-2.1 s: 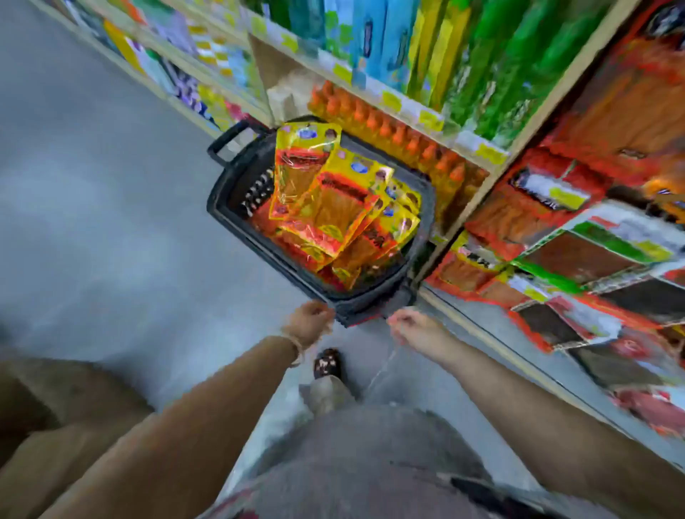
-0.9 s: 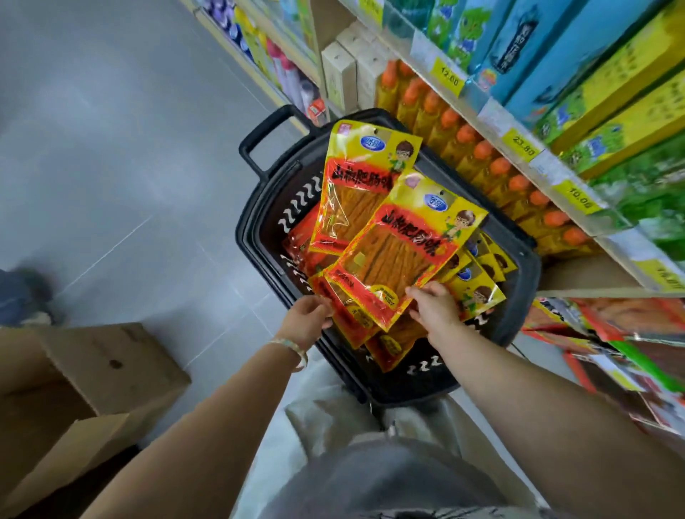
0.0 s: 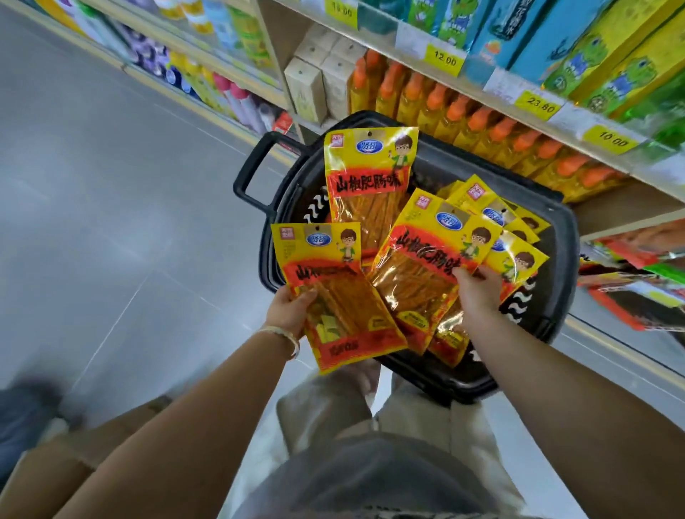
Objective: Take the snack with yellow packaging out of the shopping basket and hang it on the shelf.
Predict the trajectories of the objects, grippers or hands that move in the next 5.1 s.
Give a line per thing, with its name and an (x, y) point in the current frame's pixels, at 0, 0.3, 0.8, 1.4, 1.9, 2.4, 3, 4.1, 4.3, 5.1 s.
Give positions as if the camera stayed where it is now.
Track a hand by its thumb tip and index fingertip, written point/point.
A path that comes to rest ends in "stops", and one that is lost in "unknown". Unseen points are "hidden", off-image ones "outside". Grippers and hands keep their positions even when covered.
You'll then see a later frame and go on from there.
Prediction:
yellow snack packet: (335, 294) (335, 288) (483, 268) outside hidden hidden hidden hidden hidden hidden
yellow snack packet: (426, 268) (418, 260) (543, 294) outside hidden hidden hidden hidden hidden hidden
left hand: (314, 292)/(311, 289) (324, 285)/(322, 275) (463, 220)/(435, 222) outside unknown
right hand: (454, 264)/(473, 265) (465, 235)/(460, 252) (618, 304)/(600, 334) unknown

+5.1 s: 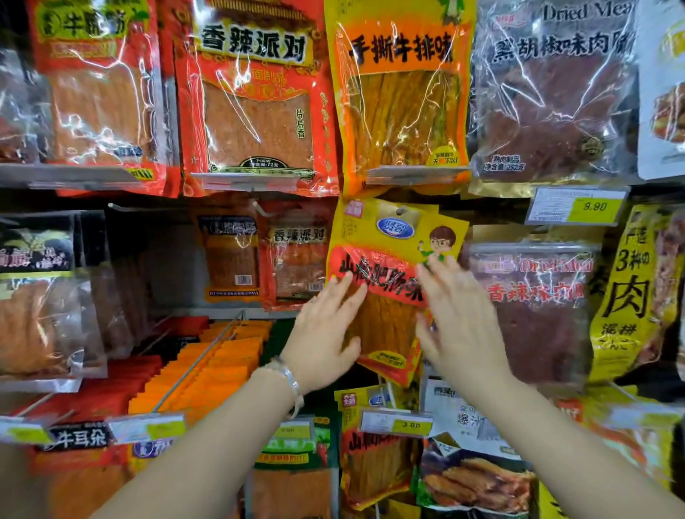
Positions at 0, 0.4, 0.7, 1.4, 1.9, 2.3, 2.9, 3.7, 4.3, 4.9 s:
yellow snack packet: (387, 289) (384, 269) (376, 261) (368, 274) stops
left hand: (360, 335)/(365, 279) (362, 335)/(372, 284) (355, 322)/(363, 274) outside unknown
right hand: (421, 312)/(424, 262) (397, 305)/(403, 262) (389, 296)/(389, 256) outside unknown

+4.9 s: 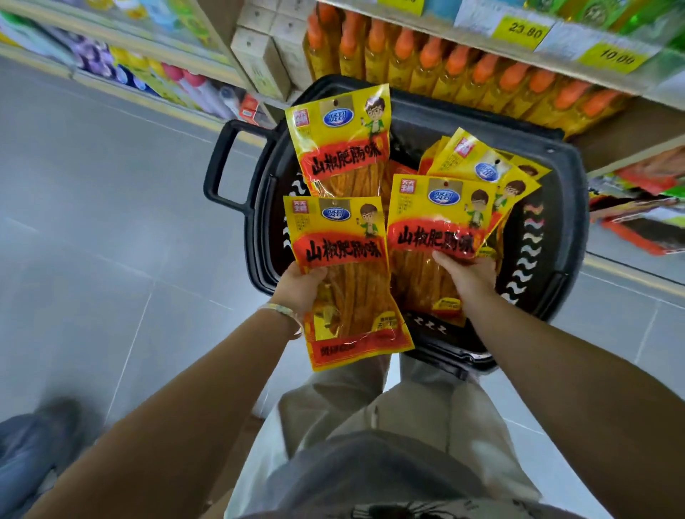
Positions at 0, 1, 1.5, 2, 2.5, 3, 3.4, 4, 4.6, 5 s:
yellow snack packet: (346, 280) outside hidden hidden hidden hidden hidden hidden hidden hidden
yellow snack packet: (437, 248) outside hidden hidden hidden hidden hidden hidden hidden hidden
left hand: (324, 265)/(329, 263) outside unknown
right hand: (430, 251)/(461, 253) outside unknown

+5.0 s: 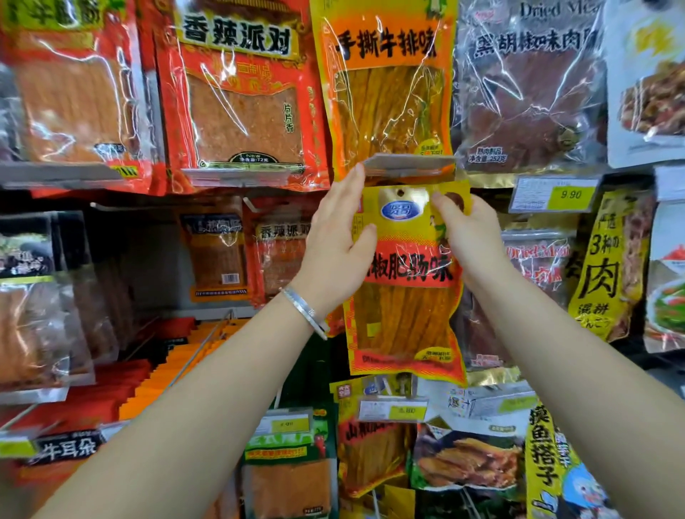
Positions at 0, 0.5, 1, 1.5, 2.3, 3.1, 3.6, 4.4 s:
yellow snack packet: (407, 280) (402, 291) (374, 274) (362, 259) (355, 260) stops
left hand: (368, 221)/(358, 162) (367, 229)/(359, 168) (358, 319)/(364, 269) (346, 314)/(355, 272) (288, 470)/(301, 454) unknown
right hand: (433, 189)/(435, 206) (422, 202)/(422, 216) (404, 307)/(409, 262) (381, 291)/(388, 254) (354, 465)/(347, 465) unknown

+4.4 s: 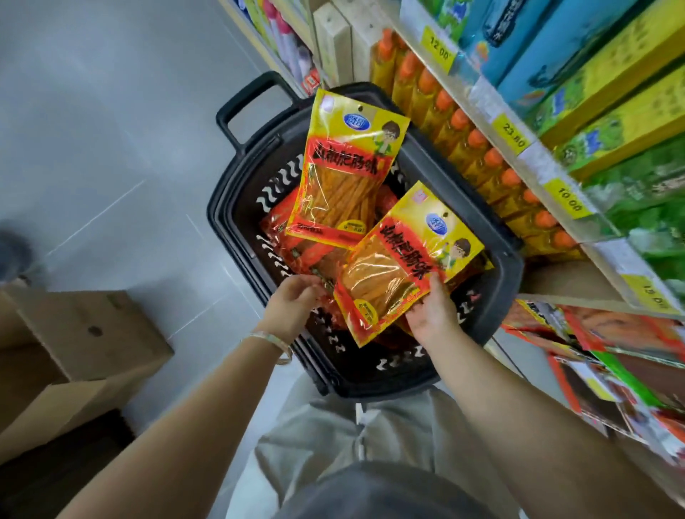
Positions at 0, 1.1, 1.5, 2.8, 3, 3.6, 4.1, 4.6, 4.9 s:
yellow snack packet: (405, 263) (246, 231) (263, 205) hidden hidden hidden hidden hidden hidden
yellow snack packet: (345, 169) (346, 181) (386, 246) hidden hidden hidden hidden hidden hidden
left hand: (315, 284)/(322, 281) (235, 199)/(241, 212) (244, 156)/(258, 185) unknown
right hand: (430, 272)/(422, 273) (346, 176)/(357, 194) (380, 232)/(403, 240) unknown

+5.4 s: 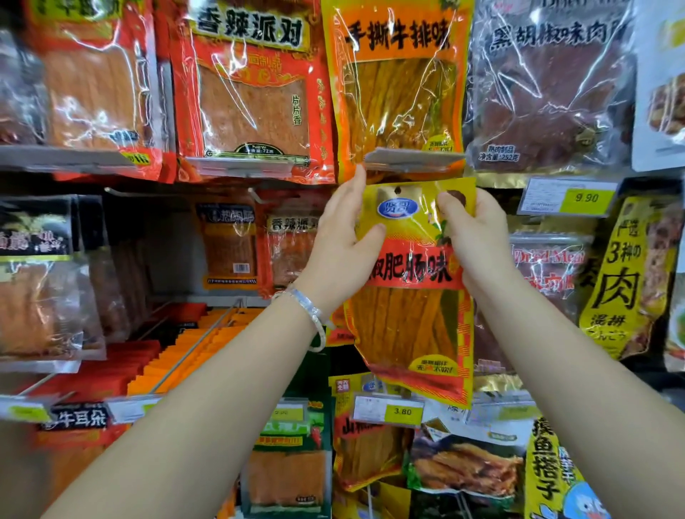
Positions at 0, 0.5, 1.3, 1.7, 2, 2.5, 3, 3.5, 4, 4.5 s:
yellow snack packet: (412, 289) (408, 296) (384, 263) (375, 259) (357, 270) hidden hidden hidden hidden hidden
left hand: (378, 222)/(359, 161) (373, 227)/(358, 165) (354, 313)/(356, 260) (353, 308)/(356, 265) (320, 383)/(332, 368) outside unknown
right hand: (440, 191)/(436, 202) (436, 200)/(432, 211) (384, 291)/(392, 249) (382, 285)/(385, 253) (377, 399)/(373, 384) outside outside outside outside outside

